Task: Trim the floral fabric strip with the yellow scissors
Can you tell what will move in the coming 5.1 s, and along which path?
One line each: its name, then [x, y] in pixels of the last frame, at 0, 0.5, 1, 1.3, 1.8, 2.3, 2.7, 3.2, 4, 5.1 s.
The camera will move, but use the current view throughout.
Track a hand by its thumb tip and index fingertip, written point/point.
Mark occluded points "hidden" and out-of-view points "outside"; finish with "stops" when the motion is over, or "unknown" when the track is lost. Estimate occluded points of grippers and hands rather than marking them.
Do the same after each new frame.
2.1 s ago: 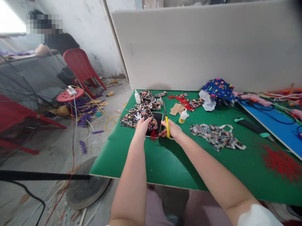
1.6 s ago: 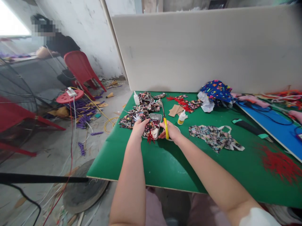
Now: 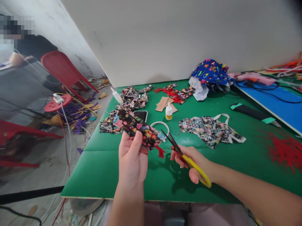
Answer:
black floral fabric strip: [139, 129] [140, 130] [148, 132] [149, 131] [142, 131] [145, 129] [151, 132] stops
left hand: [141, 130]/[135, 120] [142, 132]/[140, 125] [152, 134]/[148, 128] [155, 134]/[151, 128] [143, 129]/[138, 121] [149, 132]/[145, 127] [154, 134]/[150, 129] [157, 134]/[152, 130] [158, 134]/[152, 129] [158, 134]/[152, 127]
right hand: [202, 183]/[173, 160] [185, 185]/[173, 164] [197, 182]/[174, 166] [195, 180]/[174, 167] [196, 173]/[174, 173] [199, 175]/[173, 172] [200, 173]/[174, 170] [200, 169]/[178, 168] [189, 166]/[182, 169] [181, 165]/[183, 169]

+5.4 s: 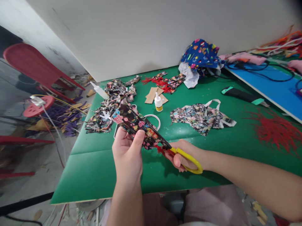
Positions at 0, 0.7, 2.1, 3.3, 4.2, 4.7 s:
black floral fabric strip: [137, 126] [137, 125] [148, 129] stops
yellow-handled scissors: [172, 149] [172, 149] [177, 155] [176, 153] stops
left hand: [142, 129]/[137, 123] [142, 129]/[137, 120] [152, 137]/[150, 129] [152, 136]/[148, 129] [153, 136]/[149, 131] [153, 136]/[150, 132]
right hand: [165, 166]/[174, 161] [165, 164]/[172, 163] [191, 186]/[162, 157] [188, 173]/[165, 159] [167, 163]/[170, 160] [165, 160]/[171, 161]

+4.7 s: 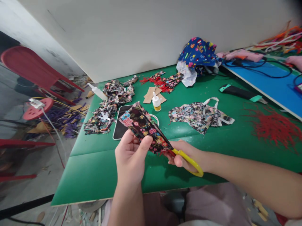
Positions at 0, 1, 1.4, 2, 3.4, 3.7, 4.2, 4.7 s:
black floral fabric strip: [144, 129] [144, 129] [143, 128] [144, 129] [143, 129] [140, 132] [133, 133] [139, 135]
yellow-handled scissors: [174, 151] [174, 151] [173, 151] [175, 151] [173, 152] [171, 152] [170, 156] [171, 154]
left hand: [150, 136]/[147, 132] [148, 136]/[147, 130] [148, 135]/[147, 132] [148, 136]/[145, 127] [146, 135]/[145, 127] [139, 131]/[139, 127] [130, 131]/[129, 122] [138, 133]/[139, 130]
right hand: [163, 160]/[170, 160] [165, 166]/[169, 164] [162, 169]/[168, 165] [184, 171]/[171, 162] [167, 170]/[174, 166] [167, 167]/[171, 166] [168, 171]/[170, 164] [179, 170]/[171, 165]

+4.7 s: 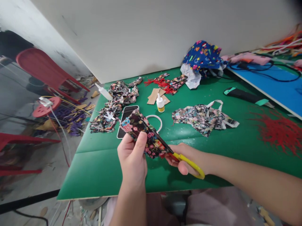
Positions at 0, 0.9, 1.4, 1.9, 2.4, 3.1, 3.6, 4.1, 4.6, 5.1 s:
black floral fabric strip: [144, 134] [155, 135] [156, 135] [155, 135] [156, 135] [156, 135] [156, 134] [156, 141] [159, 141] [163, 143]
yellow-handled scissors: [175, 154] [178, 152] [179, 151] [178, 151] [179, 151] [178, 152] [178, 150] [178, 153] [180, 154] [181, 151]
left hand: [143, 132]/[144, 130] [158, 134]/[157, 134] [156, 136]/[156, 133] [157, 135]/[157, 132] [157, 136]/[156, 134] [159, 135]/[157, 134] [153, 132]/[157, 136] [145, 129]/[147, 129] [150, 132]/[151, 133] [156, 134]/[155, 137]
right hand: [183, 169]/[174, 165] [187, 170]/[169, 161] [181, 161]/[176, 161] [175, 160]/[176, 162] [170, 162]/[177, 163] [169, 162]/[177, 165] [166, 162]/[177, 165] [186, 165]/[178, 164] [187, 168]/[174, 163] [185, 160]/[173, 162]

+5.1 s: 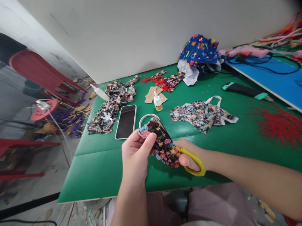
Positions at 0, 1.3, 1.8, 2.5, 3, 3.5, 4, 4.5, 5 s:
black floral fabric strip: [160, 143] [161, 143] [162, 143] [162, 143] [133, 148] [142, 144] [147, 143] [151, 143] [152, 143]
yellow-handled scissors: [179, 150] [179, 149] [179, 148] [178, 146] [181, 142] [201, 151] [187, 139] [191, 136] [189, 135]
left hand: [153, 134]/[153, 137] [156, 135]/[154, 137] [155, 135]/[154, 137] [153, 134]/[153, 135] [133, 130]/[134, 131] [150, 139]/[151, 137] [156, 139]/[154, 138] [162, 139]/[158, 140] [163, 138]/[159, 140]
right hand: [182, 159]/[171, 161] [177, 156]/[178, 163] [177, 156]/[181, 162] [178, 152]/[181, 161] [191, 158]/[175, 150] [203, 173]/[207, 160] [189, 155]/[189, 148] [193, 151]/[194, 145] [193, 146]/[192, 145]

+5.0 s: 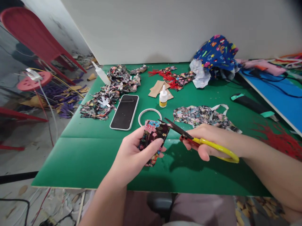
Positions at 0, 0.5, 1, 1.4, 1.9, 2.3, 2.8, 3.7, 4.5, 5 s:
left hand: [166, 137]/[161, 138] [167, 135]/[160, 135] [168, 139]/[162, 139] [167, 141]/[162, 141] [164, 144]/[160, 142] [164, 144]/[161, 143] [163, 145]/[162, 142] [168, 147]/[165, 149] stops
right hand: [203, 154]/[194, 151] [190, 154]/[190, 151] [194, 153]/[194, 150] [193, 156]/[200, 145] [189, 156]/[204, 146] [188, 155]/[205, 147] [195, 160]/[202, 151] [191, 160]/[201, 152] [204, 153]/[198, 154] [201, 154]/[200, 154]

